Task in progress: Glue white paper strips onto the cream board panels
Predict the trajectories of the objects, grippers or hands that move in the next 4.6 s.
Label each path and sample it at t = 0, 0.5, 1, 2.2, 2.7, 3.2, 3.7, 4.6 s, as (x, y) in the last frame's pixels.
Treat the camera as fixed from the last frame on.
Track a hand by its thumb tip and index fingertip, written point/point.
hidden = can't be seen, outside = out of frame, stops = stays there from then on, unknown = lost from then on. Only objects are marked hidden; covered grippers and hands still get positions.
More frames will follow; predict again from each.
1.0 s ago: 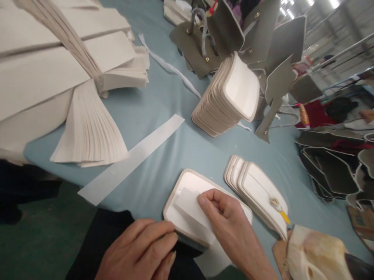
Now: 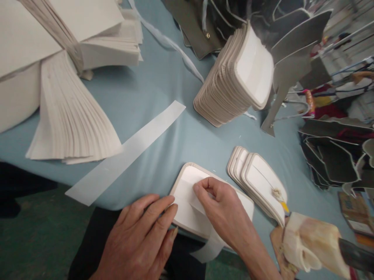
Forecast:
white paper strip: (212, 227) (212, 229) (216, 230) (238, 206) (264, 224) (234, 209) (229, 211) (236, 218)
left hand: (166, 224)/(177, 209) (174, 220)/(180, 200) (192, 230)/(185, 194) unknown
right hand: (196, 184)/(195, 197) (198, 185)/(196, 196) (198, 185)/(197, 194) (269, 220)/(266, 227) (284, 229)/(284, 238) (262, 221)/(265, 231) (257, 219)/(261, 231) (277, 233)/(273, 217)

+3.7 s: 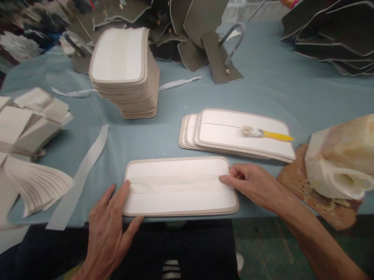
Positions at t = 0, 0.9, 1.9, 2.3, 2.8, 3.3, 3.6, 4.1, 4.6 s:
white paper strip: (178, 185) (176, 184) (169, 175) stops
yellow-handled glue brush: (267, 134) (267, 134) (267, 134) (267, 134) (267, 134) (256, 129) (251, 131) (253, 131) (267, 117)
left hand: (133, 212)/(123, 186) (133, 215)/(123, 190) (122, 216)/(124, 192) (162, 216)/(157, 185) unknown
right hand: (220, 177)/(234, 185) (225, 182)/(228, 166) (180, 212)/(190, 179) (179, 214)/(191, 179) (190, 218)/(195, 185) (283, 140)/(275, 128) (274, 135)/(269, 134) (270, 137)/(271, 135) (288, 107)/(277, 114)

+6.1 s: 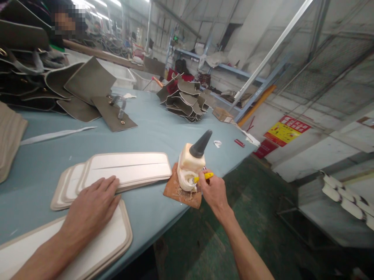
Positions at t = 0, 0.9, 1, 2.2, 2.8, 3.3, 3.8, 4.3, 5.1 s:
yellow-handled glue brush: (200, 178) (211, 179) (211, 179) (110, 162) (136, 160) (170, 156) (163, 158) (108, 159) (174, 167)
left hand: (116, 194)/(117, 182) (117, 195)/(118, 183) (118, 195)/(117, 182) (119, 203)/(117, 185) (118, 203)/(117, 185) (120, 201)/(117, 184) (121, 200)/(117, 184) (117, 199)/(117, 185) (124, 187)/(126, 178)
right hand: (201, 172)/(199, 176) (214, 171)/(212, 178) (214, 171)/(212, 178) (104, 152)/(112, 160) (134, 152)/(136, 161) (171, 150)/(171, 157) (159, 153)/(162, 156) (108, 147)/(109, 157) (177, 158)/(174, 164)

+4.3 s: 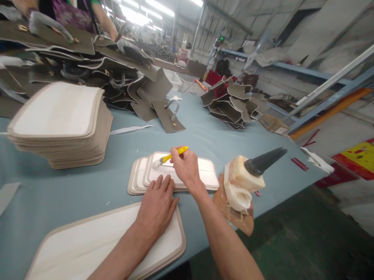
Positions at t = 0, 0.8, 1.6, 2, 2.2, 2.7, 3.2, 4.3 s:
yellow-handled glue brush: (170, 156) (233, 179) (237, 203) (226, 197) (208, 177) (192, 169) stops
cream board panel: (180, 170) (180, 170) (186, 168) (191, 153) (181, 132) (94, 159) (99, 244) (121, 236)
left hand: (175, 196)/(174, 182) (181, 186)/(182, 178) (187, 183)/(189, 173) (194, 166)/(189, 155) (182, 150)/(174, 135) (69, 204)/(66, 173) outside/(87, 271) outside/(115, 257)
right hand: (176, 147)/(173, 155) (252, 175)/(240, 179) (267, 202)/(250, 203) (254, 194)/(239, 197) (228, 172)/(218, 178) (205, 171)/(201, 181) (194, 218)/(189, 217) (171, 261)/(188, 218)

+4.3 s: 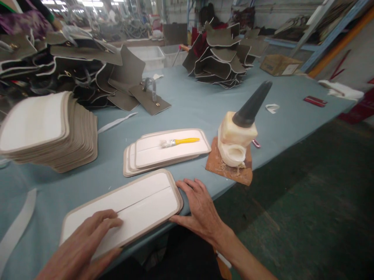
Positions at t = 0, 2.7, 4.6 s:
white paper strip: (16, 229) outside (75, 258)
cream board panel: (123, 210) (128, 221) (128, 221)
left hand: (115, 244)/(119, 225) (5, 271)/(7, 261) outside
right hand: (169, 218)/(177, 184) (32, 230)/(53, 224) (46, 261)/(79, 255)

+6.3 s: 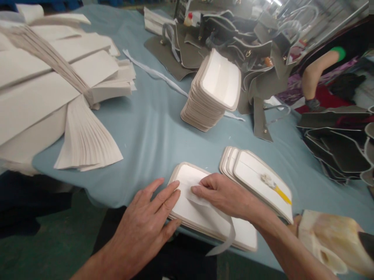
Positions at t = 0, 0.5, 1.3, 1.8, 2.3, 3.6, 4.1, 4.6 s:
white paper strip: (220, 212) (223, 214) (226, 221) (223, 219) (225, 216) (259, 210) (228, 202) (224, 203)
left hand: (176, 211)/(179, 194) (176, 214)/(178, 191) (165, 207)/(160, 176) (174, 209)/(177, 183) (183, 222)/(185, 187) unknown
right hand: (193, 189)/(211, 199) (195, 188)/(213, 199) (197, 190)/(216, 199) (196, 189)/(213, 199) (201, 196)/(217, 204) (286, 214)/(300, 231) (262, 213)/(264, 221) (257, 213)/(262, 222)

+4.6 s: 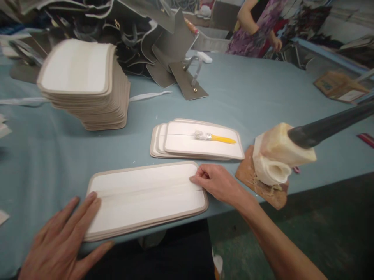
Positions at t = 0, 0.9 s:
white paper strip: (148, 193) (134, 197)
left hand: (104, 236)/(97, 203) (100, 238)/(88, 207)
right hand: (194, 178)/(200, 184) (118, 237)/(134, 186)

